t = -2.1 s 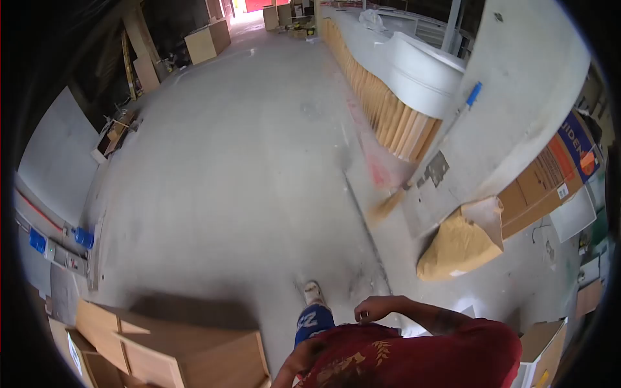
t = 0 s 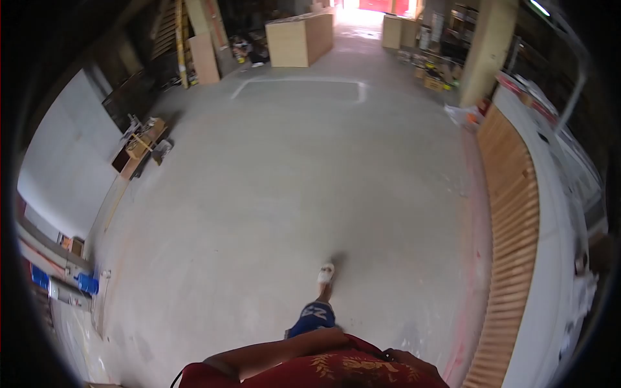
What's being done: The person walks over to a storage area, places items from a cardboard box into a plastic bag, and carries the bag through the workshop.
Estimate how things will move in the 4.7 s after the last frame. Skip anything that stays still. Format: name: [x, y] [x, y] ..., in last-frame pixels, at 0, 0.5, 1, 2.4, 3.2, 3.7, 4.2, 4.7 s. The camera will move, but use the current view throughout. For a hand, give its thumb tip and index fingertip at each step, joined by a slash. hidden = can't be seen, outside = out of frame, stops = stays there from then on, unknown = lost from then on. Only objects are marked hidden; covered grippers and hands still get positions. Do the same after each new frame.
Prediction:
right hand: [380, 358]/[376, 356] [399, 226]/[396, 225] [404, 123]/[403, 122] [389, 43]/[389, 44] [395, 37]/[395, 38] [405, 45]/[405, 47] [409, 51]/[409, 52] [415, 46]/[414, 47]

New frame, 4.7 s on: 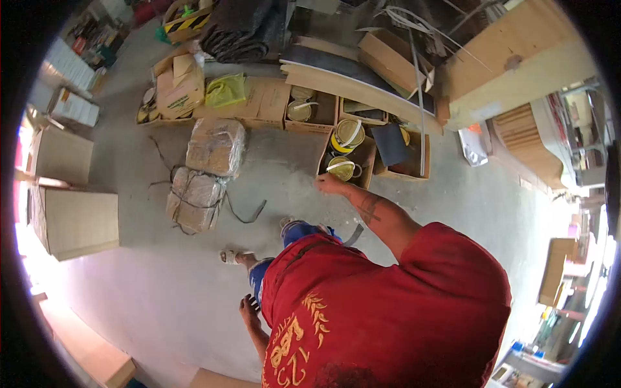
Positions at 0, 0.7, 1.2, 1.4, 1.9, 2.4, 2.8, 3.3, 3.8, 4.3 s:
long thin laminate sheets: [361, 95] [361, 95] [361, 95] [361, 95] [361, 95] [361, 95] [361, 95] [346, 95] [350, 81] [350, 90]
left hand: [244, 297]/[248, 294] [189, 307]/[195, 306] [179, 256]/[185, 255] [188, 230]/[193, 232] [198, 189]/[201, 193] [224, 187]/[222, 189] [232, 180]/[236, 190] [253, 196]/[245, 202] [250, 198]/[242, 202] [257, 189]/[252, 192]
right hand: [315, 187]/[317, 190] [263, 233]/[264, 234] [292, 207]/[291, 210] [304, 198]/[303, 202] [312, 143]/[309, 146] [289, 161]/[290, 164] [306, 121]/[304, 127] [363, 88]/[359, 92] [365, 73]/[363, 74] [342, 86]/[348, 88]

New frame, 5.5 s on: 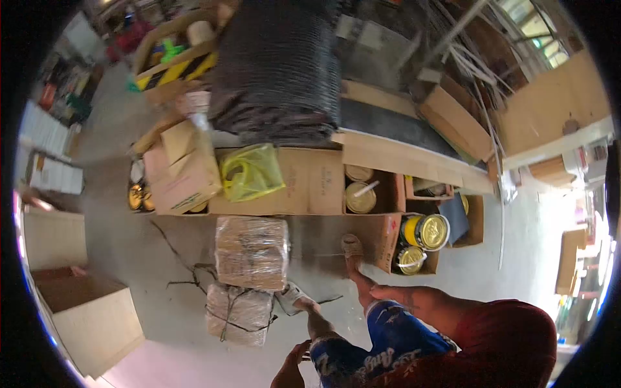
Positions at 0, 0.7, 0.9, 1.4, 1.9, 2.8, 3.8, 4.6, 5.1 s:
white plastic bag: hidden hidden hidden hidden [154, 135] [154, 135] [154, 135] [170, 136] [135, 130]
open cardboard box with printed flaps: [181, 167] [181, 167] [181, 167] [181, 167] [181, 167] [173, 171] [168, 169] [165, 167] [159, 163]
loose flat cardboard piece: hidden [163, 132] [163, 132] [163, 132] [163, 132] [163, 132] [165, 137] [132, 176] [132, 176]
left hand: [311, 338]/[311, 339] [277, 323]/[283, 321] [251, 301]/[257, 300] [168, 292]/[177, 294] [178, 253]/[181, 263] [144, 177]/[142, 175] [160, 185]/[149, 183] [163, 193]/[150, 183] [141, 187]/[142, 183]
right hand: [366, 292]/[365, 294] [314, 287]/[319, 288] [330, 267]/[326, 268] [326, 243]/[328, 244] [197, 194]/[200, 196] [158, 166]/[164, 165] [148, 124]/[156, 123] [178, 128]/[183, 119] [138, 116]/[137, 118]

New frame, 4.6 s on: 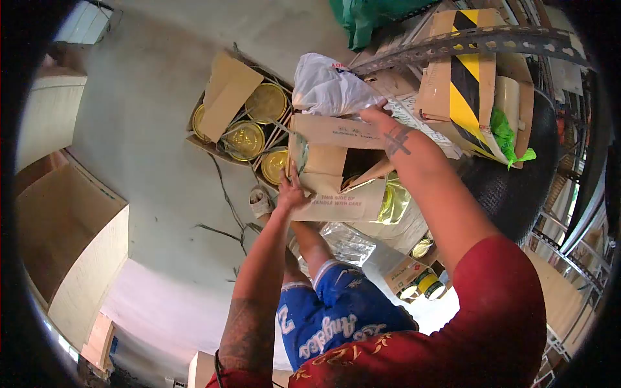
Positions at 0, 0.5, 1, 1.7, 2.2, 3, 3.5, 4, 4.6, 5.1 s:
white plastic bag: [330, 87] [339, 88] [325, 121] [281, 263] [326, 295] [368, 276] [327, 336] [216, 380] [310, 365] [313, 361]
left hand: [314, 197]/[290, 163] [291, 184]/[282, 164] [274, 133]/[245, 117] [143, 199]/[152, 182] [215, 268]/[218, 275] [317, 298]/[318, 291] [283, 369]/[289, 350] outside/[240, 379] outside/[280, 383] outside/[290, 370]
right hand: [363, 106]/[374, 97] [386, 103]/[380, 101] [421, 199]/[409, 200] outside [419, 353]/[414, 355] [381, 327]/[380, 323] [292, 387]/[298, 372] outside outside outside

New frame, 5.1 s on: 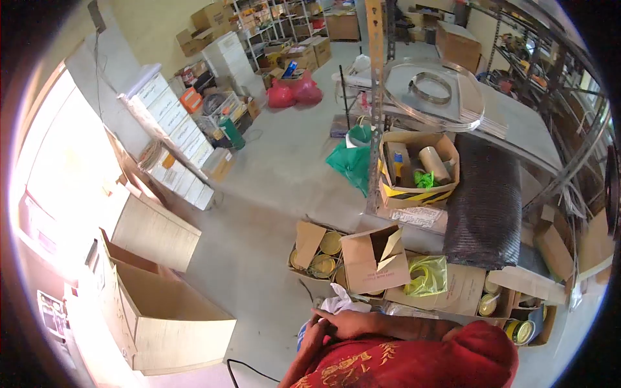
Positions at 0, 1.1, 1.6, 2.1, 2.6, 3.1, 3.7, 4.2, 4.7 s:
white plastic bag: [340, 304] [231, 321] [187, 319] [187, 298] [178, 324] [167, 313] [183, 278] [181, 210] [197, 144]
left hand: [327, 324]/[328, 316] [235, 336]/[241, 336] [200, 319]/[205, 322] [192, 296]/[199, 297] [180, 305]/[187, 306] [173, 316]/[180, 316] [175, 287]/[182, 292] [169, 217]/[173, 222] [179, 155]/[182, 157]
right hand: [327, 338]/[314, 307] [259, 306]/[256, 294] [254, 297]/[256, 288] [225, 254]/[227, 251] [215, 290]/[217, 288] [198, 284]/[201, 280] [290, 283]/[294, 282] [291, 249]/[290, 252] [290, 224]/[291, 225]

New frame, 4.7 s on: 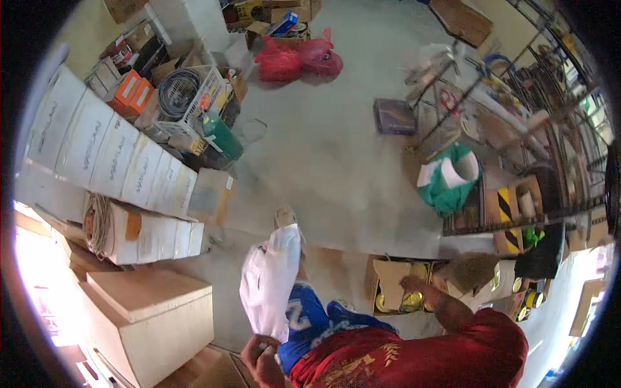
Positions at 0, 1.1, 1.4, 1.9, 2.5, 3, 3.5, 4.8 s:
white plastic bag: [271, 283] [255, 44] [275, 0] outside outside outside outside outside
left hand: [271, 354]/[276, 348] [248, 51]/[250, 55] [276, 5]/[277, 8] outside outside outside outside outside

